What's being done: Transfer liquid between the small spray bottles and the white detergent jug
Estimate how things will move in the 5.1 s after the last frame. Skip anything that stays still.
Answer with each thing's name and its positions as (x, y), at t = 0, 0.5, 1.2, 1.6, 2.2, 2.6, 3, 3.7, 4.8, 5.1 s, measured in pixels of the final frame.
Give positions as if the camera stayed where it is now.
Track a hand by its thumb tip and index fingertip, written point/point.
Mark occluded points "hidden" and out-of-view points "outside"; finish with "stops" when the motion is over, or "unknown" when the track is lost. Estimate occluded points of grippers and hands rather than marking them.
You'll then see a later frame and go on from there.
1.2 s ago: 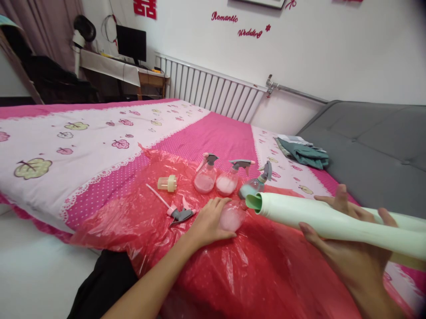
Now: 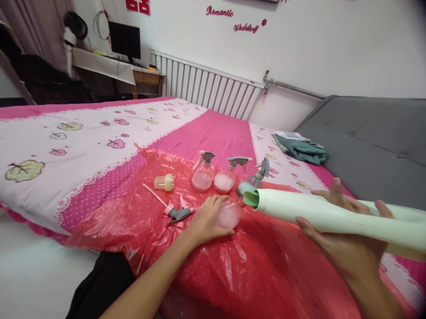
right hand: (299, 212)/(335, 178) (299, 211)/(334, 178) (299, 212)/(332, 178) (298, 211)/(329, 178) (301, 211)/(320, 179) (302, 213)/(319, 179) (300, 210)/(319, 178) (300, 210)/(321, 176) stops

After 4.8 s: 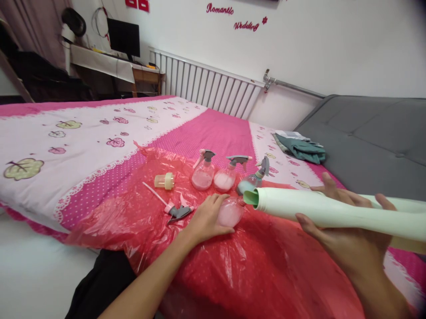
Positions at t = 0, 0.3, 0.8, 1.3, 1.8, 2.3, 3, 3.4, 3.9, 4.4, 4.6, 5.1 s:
left hand: (233, 233)/(231, 198) (234, 232)/(232, 198) (234, 233)/(231, 198) (234, 233)/(231, 198) (234, 233)/(230, 198) (234, 232)/(230, 198) (234, 232)/(231, 197) (234, 233)/(230, 198) (235, 222)/(232, 197) (232, 214)/(231, 197) stops

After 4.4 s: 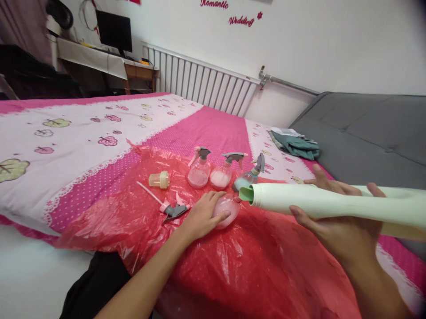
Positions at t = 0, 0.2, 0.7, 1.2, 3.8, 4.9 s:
white detergent jug: (346, 206) (346, 206) (346, 205) (345, 205) (311, 217) (306, 219)
translucent yellowish jug cap: (159, 180) (159, 180) (159, 180) (159, 180) (159, 180) (372, 156)
round pink spray bottle: (226, 211) (225, 211) (225, 211) (225, 211) (213, 207) (213, 207)
left hand: (228, 211)/(227, 194) (229, 212)/(227, 195) (228, 211)/(227, 195) (228, 211)/(226, 195) (199, 202)/(194, 172) (331, 167)/(339, 137)
right hand: (294, 201)/(315, 165) (294, 201)/(315, 164) (294, 201)/(314, 164) (292, 201)/(313, 164) (306, 213)/(310, 211) (296, 219)/(301, 218)

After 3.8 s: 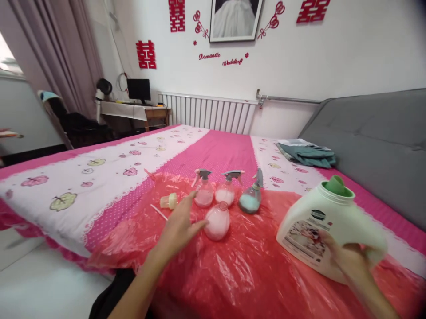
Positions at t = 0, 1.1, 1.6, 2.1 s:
white detergent jug: (328, 234) (348, 240) (338, 236) hidden
translucent yellowish jug cap: (169, 201) (314, 170) (328, 191) (348, 194)
left hand: (203, 219)/(197, 192) (301, 180)/(303, 154) (349, 202)/(323, 184) (345, 210)/(349, 205)
right hand: (319, 229)/(326, 227) (307, 235)/(315, 235) (302, 235)/(309, 229) unknown

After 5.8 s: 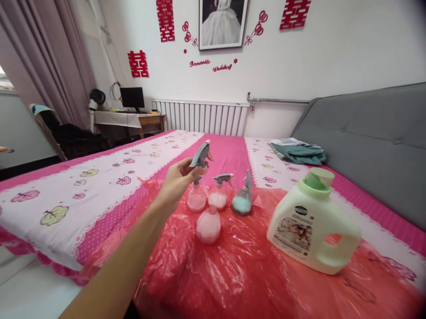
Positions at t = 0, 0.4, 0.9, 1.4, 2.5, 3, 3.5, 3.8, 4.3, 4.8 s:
round pink spray bottle: (208, 226) (208, 226) (208, 226) (211, 226) (217, 230) stops
grey and pink trigger spray head: (201, 155) (214, 175) (217, 196) (219, 197) (225, 207) (230, 211) (216, 206) (215, 201) stops
left hand: (206, 166)/(205, 162) (222, 185)/(218, 180) (217, 202)/(221, 198) (220, 219)/(218, 199) (224, 230)/(222, 210) stops

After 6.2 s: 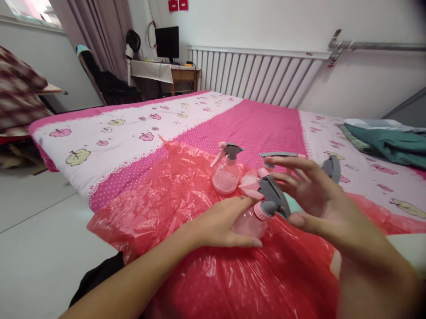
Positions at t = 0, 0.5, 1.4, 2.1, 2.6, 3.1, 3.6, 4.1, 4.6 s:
round pink spray bottle: (251, 225) (250, 224) (247, 221) (247, 222) (246, 221) (249, 216) (256, 205) (266, 231) (270, 244)
grey and pink trigger spray head: (271, 195) (268, 193) (276, 197) (277, 202) (265, 196) (268, 191) (290, 168) (283, 157) (295, 158)
left hand: (269, 251)/(267, 209) (267, 247)/(264, 209) (267, 244)/(264, 204) (266, 244)/(266, 199) (263, 235)/(264, 198) (264, 252)/(264, 187) (270, 236)/(257, 180) (280, 266)/(272, 194) (277, 270)/(289, 206)
right hand: (275, 208)/(273, 165) (269, 175)/(252, 178) (266, 190)/(262, 186) (271, 212)/(252, 187) (255, 207)/(257, 189) (257, 201)/(267, 181) (273, 179)/(285, 164) (292, 174)/(282, 152) (308, 177)/(300, 143)

